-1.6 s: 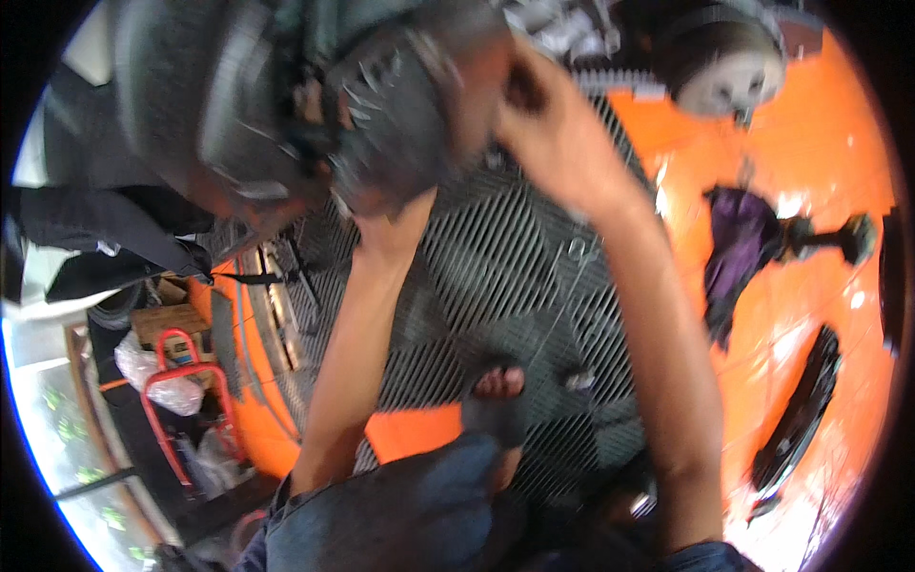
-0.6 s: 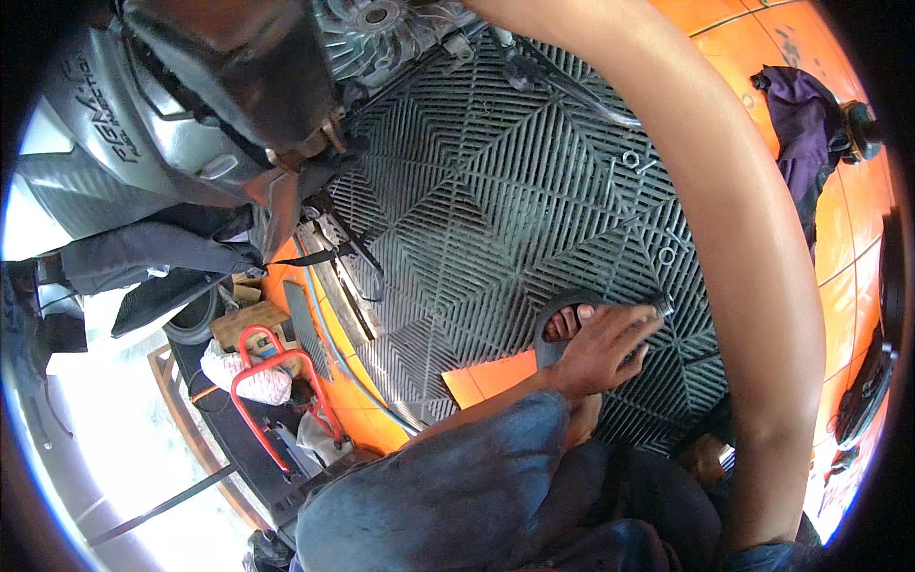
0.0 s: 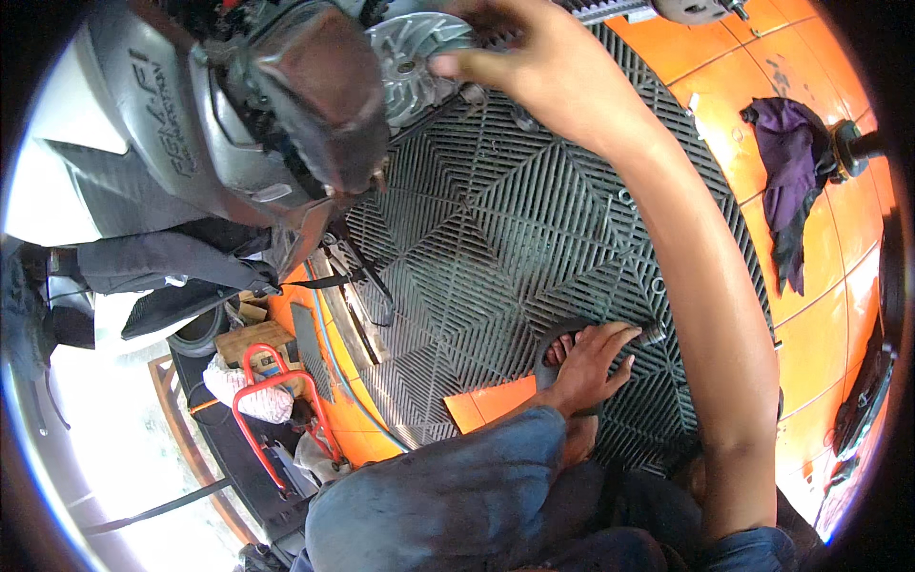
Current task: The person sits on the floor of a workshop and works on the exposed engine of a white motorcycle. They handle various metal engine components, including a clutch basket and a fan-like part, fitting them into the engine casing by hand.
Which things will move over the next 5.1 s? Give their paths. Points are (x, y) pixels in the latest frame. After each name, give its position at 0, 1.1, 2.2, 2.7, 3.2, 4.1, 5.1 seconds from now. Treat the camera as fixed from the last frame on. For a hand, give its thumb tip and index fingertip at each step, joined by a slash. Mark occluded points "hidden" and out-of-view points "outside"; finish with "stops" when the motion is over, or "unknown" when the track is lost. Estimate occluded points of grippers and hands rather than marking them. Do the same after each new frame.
left hand: (628, 361)/(635, 330) (620, 357)/(624, 332) (621, 358)/(626, 338) (624, 358)/(628, 340) (628, 359)/(631, 344) (593, 325)/(600, 309) (577, 307)/(583, 297)
right hand: (440, 55)/(452, 28) (445, 67)/(464, 32) (404, 84)/(424, 27) (432, 71)/(451, 30) (477, 73)/(495, 41) (456, 42)/(472, 11) (450, 33)/(457, 6)

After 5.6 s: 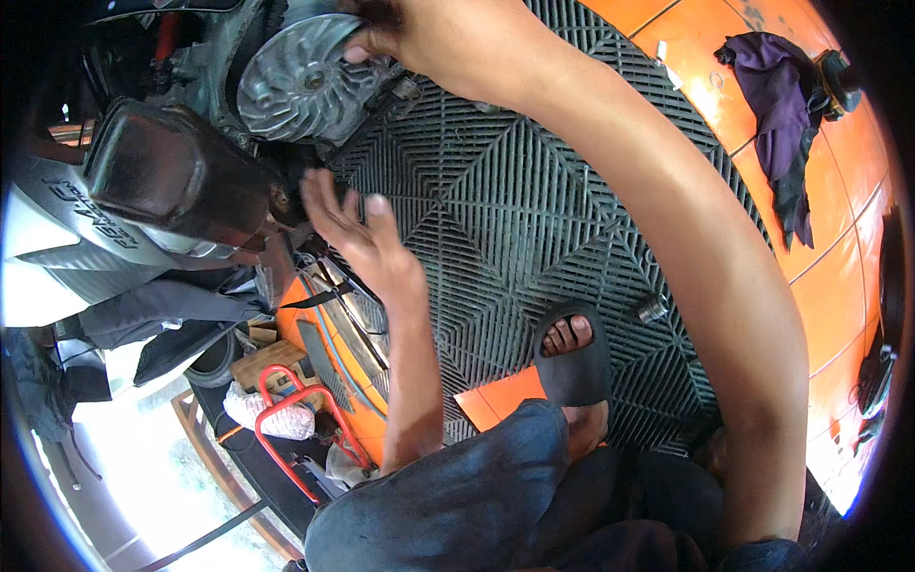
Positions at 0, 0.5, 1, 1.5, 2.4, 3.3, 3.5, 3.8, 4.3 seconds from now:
finned metal pulley disc: (312, 80) (306, 82) (307, 77) (304, 80) (301, 76) (304, 65) (286, 87) (298, 82) (297, 82)
left hand: (372, 194)/(311, 180) (308, 117)/(261, 130) (304, 122)/(258, 136) (301, 116)/(260, 130) (296, 108)/(264, 134) (347, 112)/(268, 129) (355, 122)/(259, 142) (347, 113)/(254, 135) (313, 112)/(259, 134)
right hand: (356, 42)/(364, 14) (347, 41)/(364, 24) (323, 33)/(327, 13) (322, 34)/(325, 18) (317, 23)/(320, 7) (361, 45)/outside (366, 47)/(335, 7) (316, 44)/(321, 13) (298, 35)/(305, 22)

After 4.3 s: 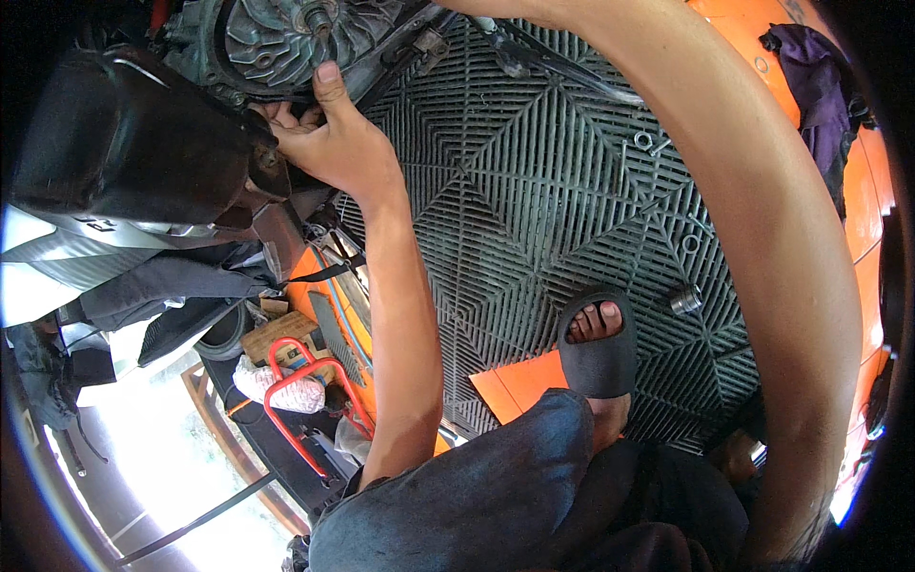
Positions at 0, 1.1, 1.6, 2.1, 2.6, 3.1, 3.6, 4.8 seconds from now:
finned metal pulley disc: (307, 24) (310, 27) (303, 70) (308, 73) (289, 54) (293, 46) (288, 50) (307, 24)
left hand: (327, 65)/(267, 93) (339, 58)/(269, 96) (367, 65)/(257, 93) (368, 62)/(261, 89) (363, 67)/(256, 92) (326, 36)/(269, 84) (324, 37)/(270, 85) (318, 80)/(274, 92)

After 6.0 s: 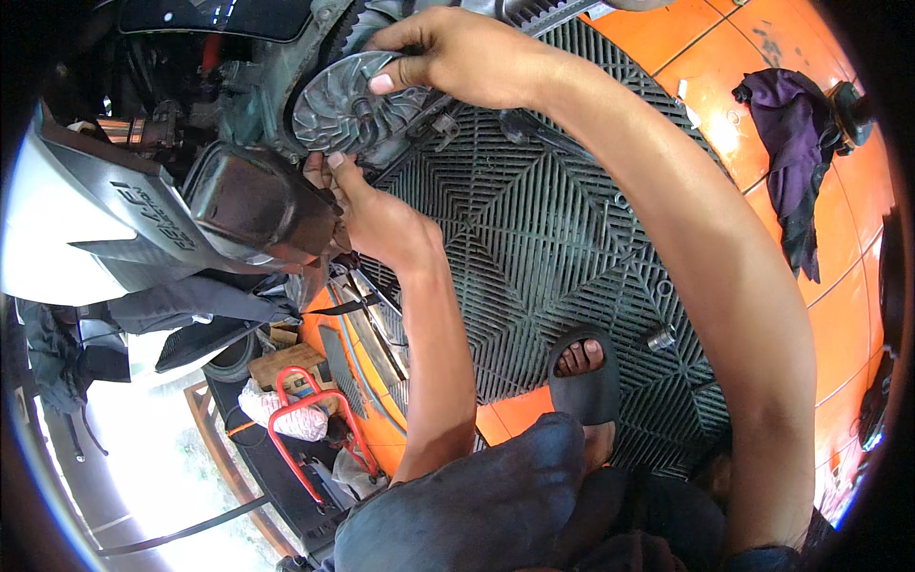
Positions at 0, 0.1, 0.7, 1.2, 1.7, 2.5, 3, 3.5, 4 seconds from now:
left hand: (331, 159)/(322, 148) (333, 161)/(324, 149) (331, 164)/(327, 148) (338, 167)/(325, 152) (348, 152)/(312, 143) (344, 153)/(313, 141) (360, 160)/(325, 150) (352, 161)/(321, 146) (351, 160)/(324, 145)
right hand: (366, 90)/(357, 62) (368, 90)/(359, 62) (373, 90)/(364, 62) (383, 115)/(373, 55) (362, 121)/(389, 69) (360, 72)/(384, 84) (373, 75)/(375, 64) (368, 76)/(372, 62) (375, 71)/(376, 59)

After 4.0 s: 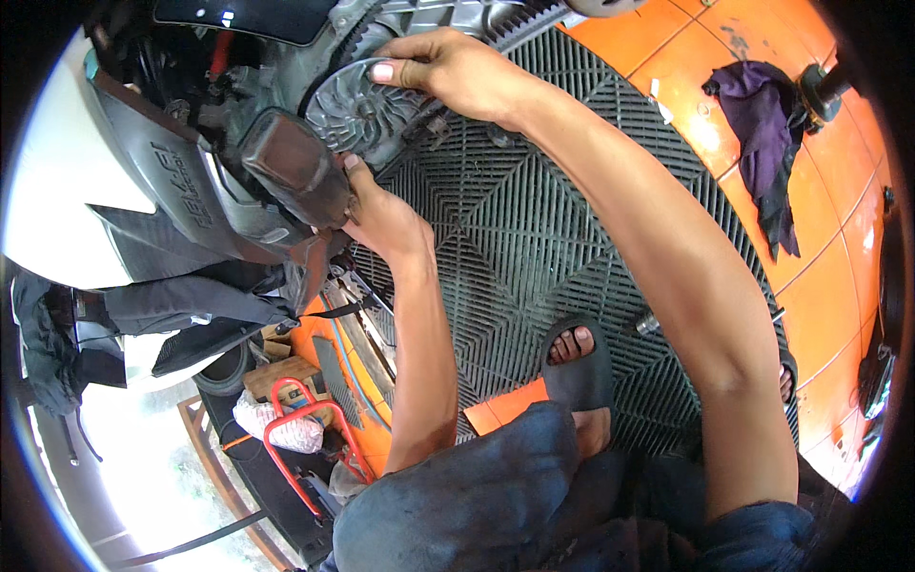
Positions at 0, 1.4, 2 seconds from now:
left hand: (348, 159)/(322, 146) (332, 161)/(322, 148) (326, 163)/(315, 151)
right hand: (371, 76)/(371, 67) (367, 87)/(371, 92) (374, 100)/(363, 91)

